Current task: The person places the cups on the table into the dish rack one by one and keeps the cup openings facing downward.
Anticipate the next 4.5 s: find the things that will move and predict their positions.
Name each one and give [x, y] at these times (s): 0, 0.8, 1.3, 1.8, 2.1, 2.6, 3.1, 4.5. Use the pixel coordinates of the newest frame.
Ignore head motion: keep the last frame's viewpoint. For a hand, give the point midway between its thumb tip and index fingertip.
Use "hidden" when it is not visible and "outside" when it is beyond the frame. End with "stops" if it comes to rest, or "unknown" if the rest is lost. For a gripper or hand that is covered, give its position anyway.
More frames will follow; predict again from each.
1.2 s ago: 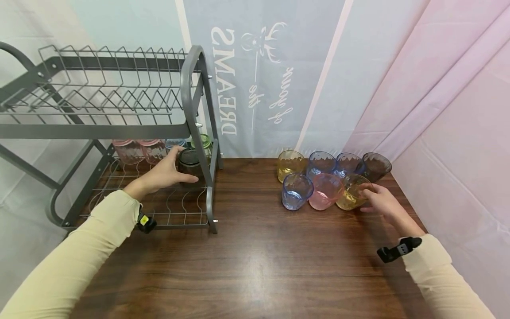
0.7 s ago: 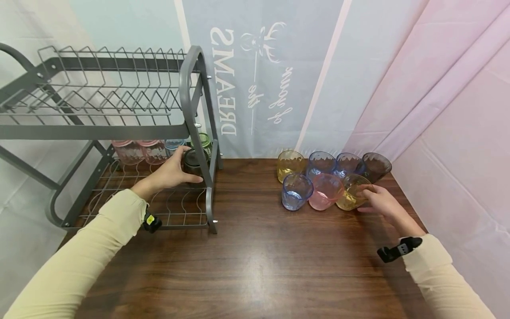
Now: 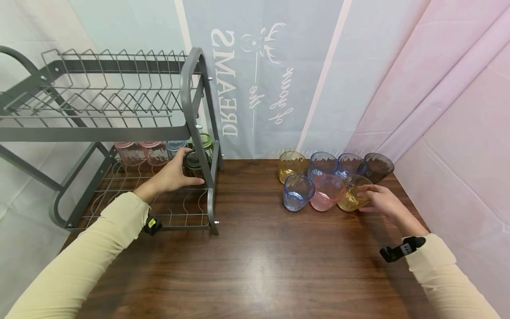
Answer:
yellow translucent cup: [354, 192] [356, 194] [359, 193] [362, 190] [365, 186] [365, 182] [358, 182] [312, 192]
left hand: [200, 164] [184, 165] [176, 171] [179, 190] [189, 199] [206, 205] [237, 203] [278, 187]
right hand: [368, 190] [373, 191] [376, 189] [379, 184] [383, 181] [382, 175] [373, 173] [328, 185]

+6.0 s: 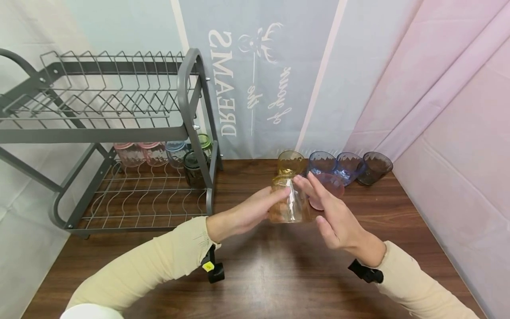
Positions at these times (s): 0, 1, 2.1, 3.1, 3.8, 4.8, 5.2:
yellow translucent cup: [288, 198] [283, 203] [240, 208] [175, 217] [157, 182] [156, 166] [164, 167]
left hand: [297, 194] [291, 199] [250, 203] [177, 212] [160, 179] [157, 157] [165, 159]
right hand: [319, 197] [344, 169] [351, 175] [339, 186] stops

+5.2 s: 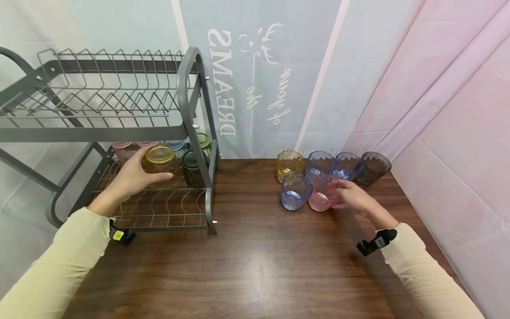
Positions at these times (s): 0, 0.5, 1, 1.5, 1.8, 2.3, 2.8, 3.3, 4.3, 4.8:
pink translucent cup: [323, 193] [323, 193] [323, 193] [323, 193] [323, 193] [323, 193] [323, 193] [326, 194] [336, 190] [337, 187]
left hand: [164, 159] [168, 164] [169, 164] [168, 166] [167, 166] [168, 166] [149, 163] [149, 166] [185, 207] [218, 208]
right hand: [337, 188] [337, 189] [337, 189] [337, 188] [337, 189] [337, 189] [337, 189] [341, 189] [351, 183] [353, 179]

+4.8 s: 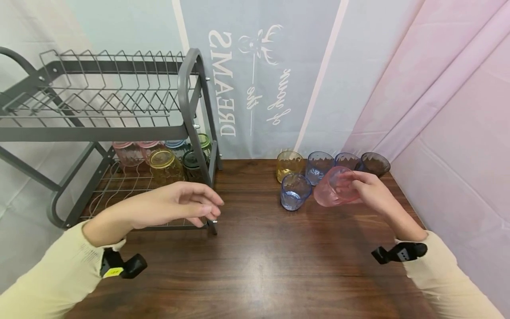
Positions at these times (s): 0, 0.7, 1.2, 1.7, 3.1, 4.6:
pink translucent cup: [335, 187] [323, 188] [308, 193] [291, 195] [273, 199] [261, 208]
left hand: [218, 208] [248, 192] [267, 193] [277, 193] [281, 194] [272, 201]
right hand: [352, 179] [337, 174] [320, 175] [304, 178] [296, 193] [316, 175]

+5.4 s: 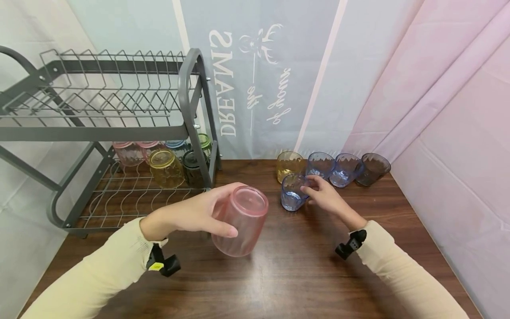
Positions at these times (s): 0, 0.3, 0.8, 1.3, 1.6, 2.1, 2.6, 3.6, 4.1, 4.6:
pink translucent cup: [240, 221] [227, 223] [206, 221] [174, 215] [153, 200] [132, 179] [126, 173] [132, 171] stops
left hand: [253, 216] [238, 217] [215, 216] [179, 208] [156, 193] [133, 172] [127, 167] [133, 164] stops

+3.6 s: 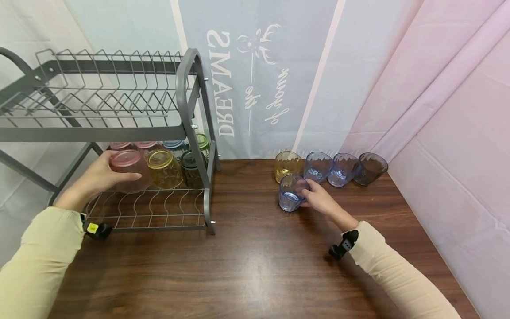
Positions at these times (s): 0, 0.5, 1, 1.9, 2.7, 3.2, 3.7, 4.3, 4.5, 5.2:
blue translucent cup: [292, 193] [292, 193] [292, 193] [291, 193] [294, 193] [296, 190] [300, 186] [298, 182] [296, 181] [282, 188]
left hand: [130, 164] [132, 164] [131, 164] [130, 161] [111, 156] [146, 181] [178, 201] [227, 191] [234, 187] [255, 188]
right hand: [304, 188] [304, 188] [303, 188] [301, 189] [305, 188] [307, 185] [309, 181] [308, 176] [308, 173] [294, 172]

